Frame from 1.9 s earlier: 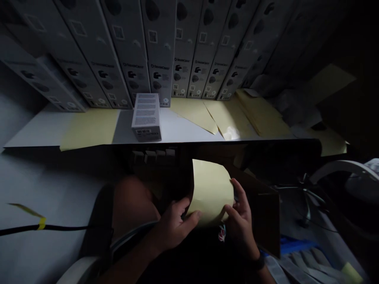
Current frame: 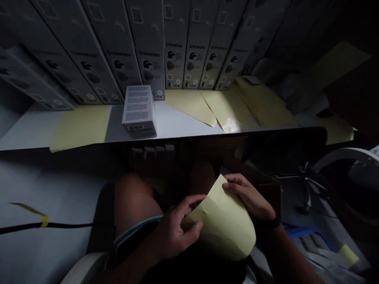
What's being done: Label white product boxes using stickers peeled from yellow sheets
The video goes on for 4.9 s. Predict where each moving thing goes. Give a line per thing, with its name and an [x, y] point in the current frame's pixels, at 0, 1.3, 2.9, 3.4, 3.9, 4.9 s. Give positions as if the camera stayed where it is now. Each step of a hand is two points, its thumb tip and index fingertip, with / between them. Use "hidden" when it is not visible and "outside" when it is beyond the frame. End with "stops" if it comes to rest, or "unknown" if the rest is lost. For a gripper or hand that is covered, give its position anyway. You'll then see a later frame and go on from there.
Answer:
yellow sticker sheet: [225, 222] [201, 223] hidden [217, 109] stops
left hand: [201, 224]/[202, 197] [194, 198]/[201, 197] [145, 189]/[157, 191] [160, 170]/[159, 164] [141, 137]/[121, 118] [145, 129]/[141, 117]
right hand: [220, 185]/[219, 191] [200, 198]/[207, 213] unknown

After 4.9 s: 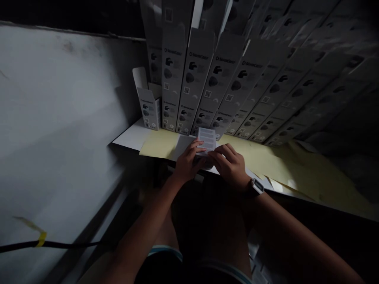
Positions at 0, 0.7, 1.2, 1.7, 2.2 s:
white product box: [206, 145] [204, 145] [203, 145] [209, 151] [242, 243]
right hand: [210, 156]/[209, 156] [207, 154]/[206, 156] [198, 159]/[201, 151] [199, 171]/[215, 153] outside/[265, 251]

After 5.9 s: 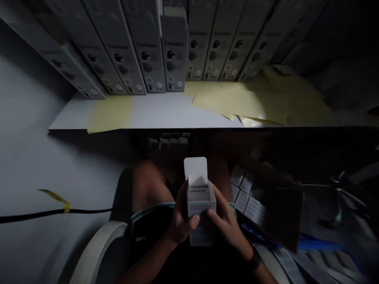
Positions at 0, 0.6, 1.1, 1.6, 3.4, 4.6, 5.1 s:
white product box: [201, 207] [204, 221] [214, 225] [211, 224] [207, 209] [205, 225] [205, 225]
left hand: [197, 215]/[186, 182] [204, 215]/[202, 192] [216, 214]/[219, 209] [210, 207]/[207, 198] [208, 206]/[212, 202] [207, 203]/[214, 200] [209, 206]/[213, 202]
right hand: [209, 208]/[210, 182] [207, 214]/[205, 199] [231, 192]/[215, 189] [214, 207]/[212, 199] unknown

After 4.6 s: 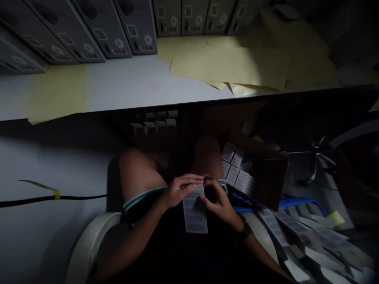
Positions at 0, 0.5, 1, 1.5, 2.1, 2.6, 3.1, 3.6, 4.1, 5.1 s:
yellow sticker sheet: [228, 62] [228, 62] [228, 62] [228, 62] [228, 62] [228, 62] [229, 83] [230, 103] [227, 194] [202, 232]
white product box: [195, 208] [195, 208] [194, 208] [194, 208] [196, 210] [188, 201] [56, 33] [57, 41] [70, 53] [70, 53]
left hand: [196, 186]/[204, 182] [199, 188]/[202, 184] [196, 186]/[200, 183] [195, 191]/[200, 181] [194, 195]/[205, 187] [182, 196]/[183, 177] [76, 45]/outside [87, 47]/outside [197, 266]/[201, 196] outside/[191, 253]
right hand: [201, 196]/[202, 188] [199, 197]/[201, 188] [198, 196]/[199, 187] [197, 193]/[197, 179] [196, 196]/[197, 177] [194, 194]/[197, 169] unknown

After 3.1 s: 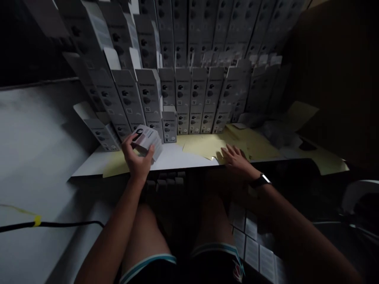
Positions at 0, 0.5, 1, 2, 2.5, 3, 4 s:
yellow sticker sheet: [217, 157] [221, 168] [226, 243] outside outside [222, 280] [216, 282]
left hand: [152, 146]/[136, 136] [154, 146]/[129, 128] outside/[204, 236] outside outside outside outside

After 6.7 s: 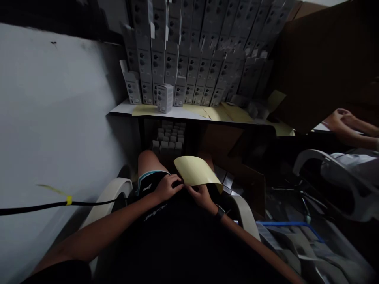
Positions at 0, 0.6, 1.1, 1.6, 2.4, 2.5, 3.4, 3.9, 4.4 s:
yellow sticker sheet: [197, 171] [199, 172] [202, 174] [199, 172] [198, 172] [195, 171] [190, 172] stops
right hand: [186, 185]/[184, 183] [185, 185]/[184, 185] [186, 185]/[185, 184] [186, 186]/[183, 183] [187, 184]/[186, 186] [188, 184]/[187, 188] [192, 184]/[195, 187] stops

